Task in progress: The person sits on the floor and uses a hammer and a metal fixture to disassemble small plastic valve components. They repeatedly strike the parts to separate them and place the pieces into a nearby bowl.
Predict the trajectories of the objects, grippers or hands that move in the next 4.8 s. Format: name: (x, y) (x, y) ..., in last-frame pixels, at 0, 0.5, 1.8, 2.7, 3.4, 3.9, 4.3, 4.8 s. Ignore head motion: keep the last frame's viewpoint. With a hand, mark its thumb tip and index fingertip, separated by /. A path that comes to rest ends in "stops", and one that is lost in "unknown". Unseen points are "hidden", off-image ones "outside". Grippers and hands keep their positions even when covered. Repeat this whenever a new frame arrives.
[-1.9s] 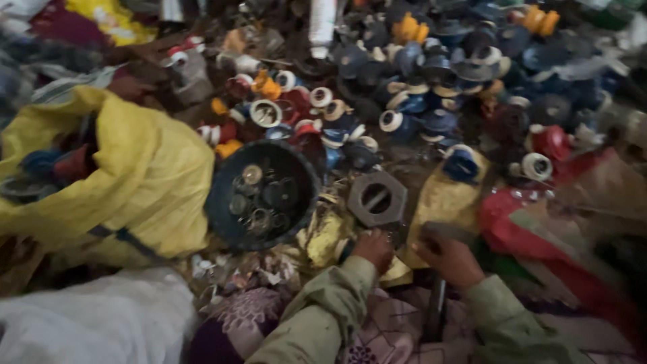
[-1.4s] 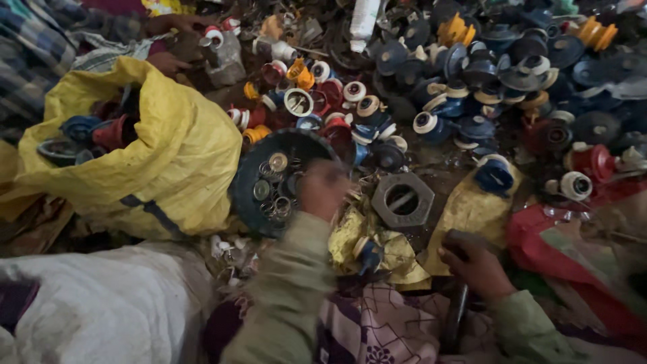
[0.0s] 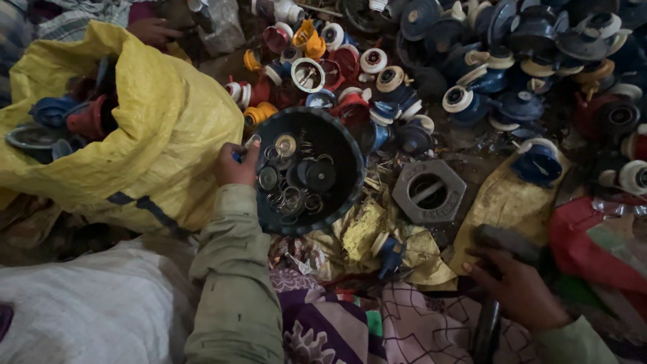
small blue plastic piece: (239, 156) hidden hidden hidden hidden (270, 158) (297, 164) (245, 152)
left hand: (258, 143)/(242, 150) (284, 181)/(266, 174) (292, 195)/(288, 171) (286, 186)/(278, 188) (305, 201)/(304, 192) (282, 158)/(274, 149) (313, 165)/(311, 159) (254, 158)/(247, 138)

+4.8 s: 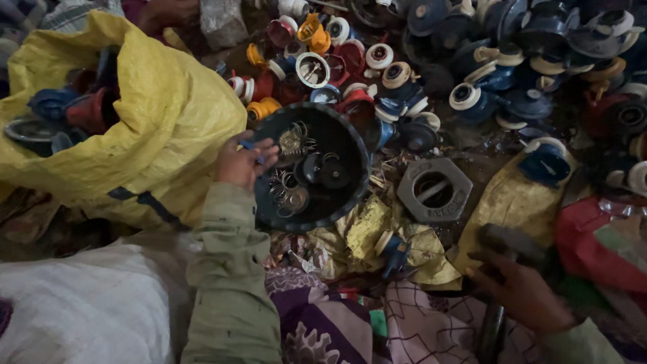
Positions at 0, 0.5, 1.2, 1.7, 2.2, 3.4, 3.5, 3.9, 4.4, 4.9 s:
blue plastic valve with white center: (392, 251) (392, 251) (392, 251) (392, 251) (392, 251) (394, 257) (394, 256) (478, 291) (490, 295) (499, 299)
left hand: (258, 153)/(250, 133) (296, 181)/(289, 177) (308, 188)/(304, 182) (299, 174)/(299, 172) (55, 251)/(37, 227) (388, 266)/(380, 261) (391, 267)/(380, 262) (439, 294)/(435, 311) (474, 298)/(461, 279) (511, 340)/(492, 305)
right hand: (468, 272)/(477, 257) (470, 273)/(476, 258) (470, 274)/(477, 261) (471, 273)/(477, 258) (474, 277)/(473, 263) (474, 288)/(480, 271) (475, 289)/(482, 270) (544, 267)/(492, 257) (541, 274)/(504, 261) (547, 267)/(506, 265)

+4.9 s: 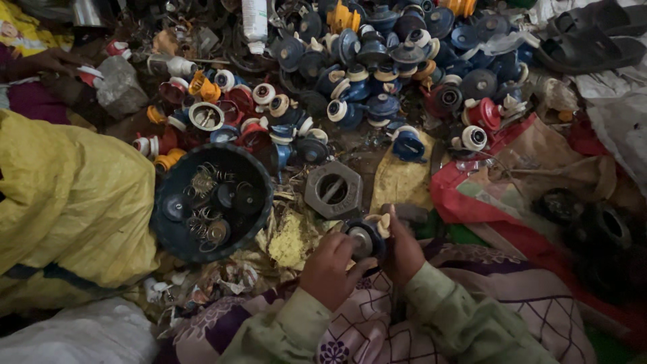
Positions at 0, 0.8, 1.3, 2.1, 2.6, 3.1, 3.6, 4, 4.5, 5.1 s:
metal hammer: (407, 218) (407, 218) (407, 218) (407, 218) (407, 218) (407, 218) (407, 218) (403, 236) (403, 230) (407, 227)
blue plastic valve with white center: (364, 240) (368, 233) (364, 238) (362, 245) (376, 247) (366, 217) (338, 214) (322, 219) (317, 211) (312, 218)
left hand: (370, 262)/(354, 243) (357, 244)/(350, 256) (360, 248)/(353, 259) (363, 253)/(358, 269) (369, 283)/(346, 226) (347, 245)/(335, 215) (352, 237)/(330, 208) (328, 237)/(307, 211) (331, 235)/(305, 211) (323, 238)/(299, 214)
right hand: (394, 208)/(370, 216) (398, 210)/(376, 211) (385, 216)/(376, 212) (381, 214)/(374, 221) (390, 214)/(371, 223) (392, 212)/(373, 207) (374, 232)/(367, 226) (393, 239)/(406, 232) (391, 237)/(393, 233) (394, 223)/(392, 227)

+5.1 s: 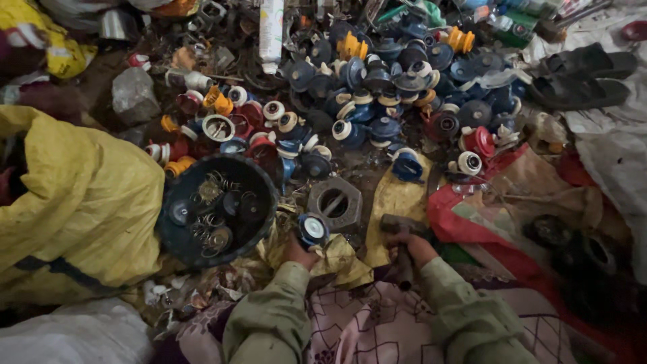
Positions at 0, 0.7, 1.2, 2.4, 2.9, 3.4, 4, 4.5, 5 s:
metal hammer: (403, 243) (388, 196) (342, 220) (342, 220) (361, 210) (359, 206) (364, 205) (359, 208) (356, 208)
left hand: (322, 250)/(300, 225) (326, 254)/(314, 236) (325, 251)/(313, 239) (320, 254)/(309, 238) (329, 248)/(319, 233) (327, 245)/(320, 232) (301, 245)/(298, 247) (328, 255)/(317, 224) (294, 226)/(309, 218)
right hand: (390, 238)/(389, 242) (380, 239)/(394, 206) (354, 252)/(351, 217) (351, 252)/(347, 216) (360, 242)/(370, 205) (358, 241)/(369, 206) (359, 239)/(372, 202) (359, 244)/(367, 205) (357, 241)/(364, 203)

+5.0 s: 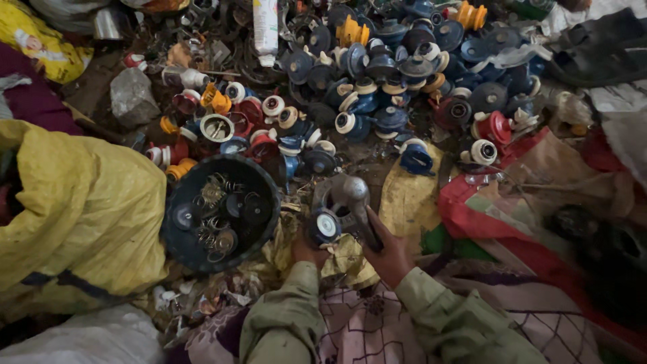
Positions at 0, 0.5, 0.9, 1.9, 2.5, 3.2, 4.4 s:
metal hammer: (358, 209) (349, 215) (364, 203) (353, 218) (361, 211) (352, 217) (396, 215)
left hand: (301, 224)/(316, 216) (340, 247)/(324, 225) (338, 247)/(323, 230) (335, 259)/(325, 243) (337, 259)/(323, 245) (336, 256)/(323, 241) (328, 250)/(309, 232)
right hand: (361, 243)/(368, 203) (359, 248)/(360, 214) (367, 238)/(375, 201) (360, 246)/(364, 210) (363, 240)/(369, 201) (362, 249)/(357, 211) (391, 257)/(407, 216)

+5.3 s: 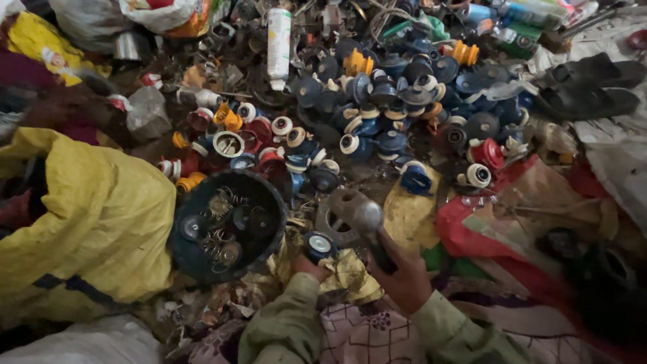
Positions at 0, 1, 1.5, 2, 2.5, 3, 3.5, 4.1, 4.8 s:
metal hammer: (368, 231) (332, 244) (340, 238) (353, 222) (354, 235) (411, 270) (418, 275) stops
blue plastic valve with white center: (319, 246) (316, 250) (317, 252) (322, 247) (326, 246) (322, 241) (330, 275) (353, 282) (349, 277)
left hand: (335, 264)/(316, 251) (333, 273)/(317, 251) (332, 275)/(316, 255) (332, 276)/(316, 258) (332, 274)/(320, 255) (329, 268)/(314, 228) (349, 300)/(324, 259) (358, 302)/(348, 267) (354, 301)/(346, 271)
right hand: (370, 263)/(380, 228) (351, 271)/(343, 235) (355, 269)/(354, 241) (364, 261)/(370, 236) (365, 265)/(361, 230) (394, 271)/(400, 253) (378, 273)/(381, 261) (366, 292)/(363, 270) (365, 288)/(365, 281)

